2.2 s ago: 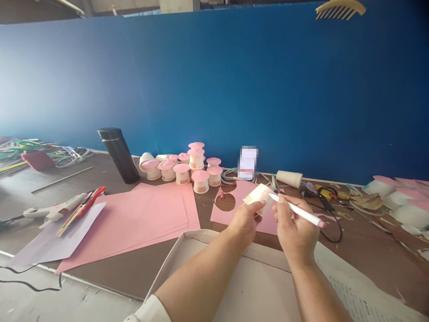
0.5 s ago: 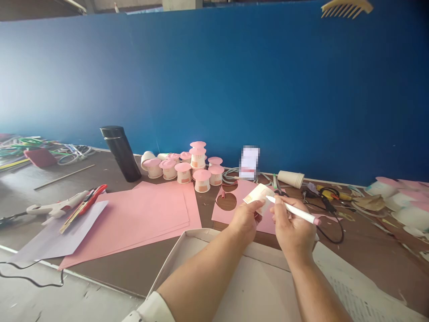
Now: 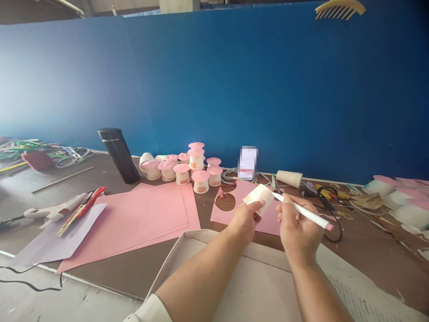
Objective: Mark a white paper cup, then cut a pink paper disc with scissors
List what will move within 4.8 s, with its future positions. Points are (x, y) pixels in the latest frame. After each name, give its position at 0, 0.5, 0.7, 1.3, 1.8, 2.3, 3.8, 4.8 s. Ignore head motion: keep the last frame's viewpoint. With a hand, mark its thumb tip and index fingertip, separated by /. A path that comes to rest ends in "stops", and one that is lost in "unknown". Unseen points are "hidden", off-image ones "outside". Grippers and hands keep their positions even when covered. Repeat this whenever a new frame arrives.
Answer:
right hand: (285, 196)/(283, 198) (283, 196)/(282, 198) (283, 196)/(281, 198) (289, 196)/(287, 198) (282, 197)/(280, 198) (279, 197)/(278, 199) (279, 197)/(278, 199) (296, 195)/(295, 187)

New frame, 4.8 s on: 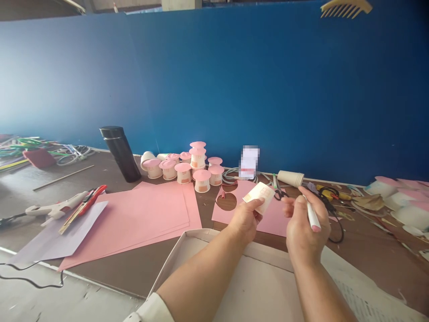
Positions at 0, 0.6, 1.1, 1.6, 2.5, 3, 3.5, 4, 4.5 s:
white paper cup: (259, 196) (267, 201) (276, 203) (262, 201) (256, 200) (248, 196) stops
white marker with pink end: (311, 215) hidden hidden (308, 208) (303, 210) (280, 183) (251, 170) (254, 171) (258, 168)
left hand: (265, 198)/(261, 193) (284, 210)/(281, 207) (269, 196)/(276, 198) (261, 195)/(262, 194) (258, 194)/(258, 193) (248, 192)/(248, 191) stops
right hand: (299, 195)/(298, 188) (283, 194)/(276, 190) (293, 193)/(285, 189) (297, 193)/(300, 184) (288, 196)/(282, 195) (275, 177)/(272, 170) (253, 180)/(245, 170) (257, 178)/(248, 170) (258, 177)/(251, 165)

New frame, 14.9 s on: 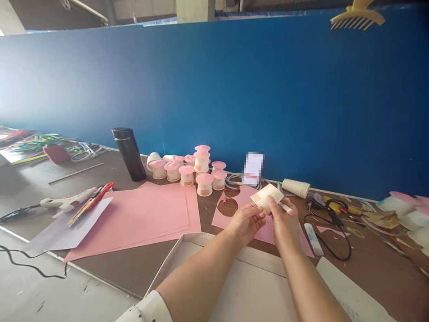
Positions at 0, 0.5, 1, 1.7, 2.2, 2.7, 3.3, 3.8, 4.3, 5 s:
white paper cup: (267, 198) (267, 199) (261, 211) (262, 212) (262, 212) (262, 212) (262, 212) (262, 212) (261, 208) (257, 208)
white marker with pink end: (285, 207) (286, 209) (289, 209) (296, 207) (269, 215) (271, 214) (276, 210) (297, 208) (321, 212) (321, 214)
pink marker cap: (223, 197) hidden hidden (238, 189) (243, 194) (246, 196) (251, 199) (275, 191) hidden hidden
left hand: (264, 207)/(264, 205) (246, 210)/(245, 206) (228, 198)/(225, 200) (236, 186)/(236, 188) (240, 188)/(241, 190) (244, 190)/(244, 194) (246, 195)/(246, 198) (239, 186)/(241, 190) (262, 216)/(248, 194) (261, 220)/(249, 192)
right hand: (270, 197)/(277, 196) (263, 200)/(280, 197) (265, 200)/(285, 196) (287, 198)/(282, 186) (259, 207)/(253, 203) (260, 205)/(257, 203) (264, 199)/(258, 203) (286, 197)/(283, 195) (299, 205)/(328, 201) unknown

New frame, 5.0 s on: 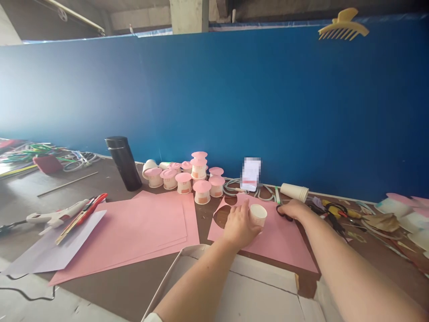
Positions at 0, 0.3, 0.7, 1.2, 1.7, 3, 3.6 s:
white paper cup: (257, 216) (257, 216) (226, 200) (215, 201) (208, 212) stops
black-handled scissors: (287, 210) (287, 210) (286, 210) (271, 216) (276, 218) (295, 216) (321, 216)
pink paper sheet with round cutout: (271, 233) (271, 233) (271, 233) (271, 233) (257, 232) (263, 193) (274, 207)
left hand: (261, 229)/(249, 199) (261, 226)/(249, 198) (231, 205)/(218, 185) (214, 206)/(205, 189) (233, 209)/(232, 209) (242, 198)/(239, 180) (258, 206)/(260, 224)

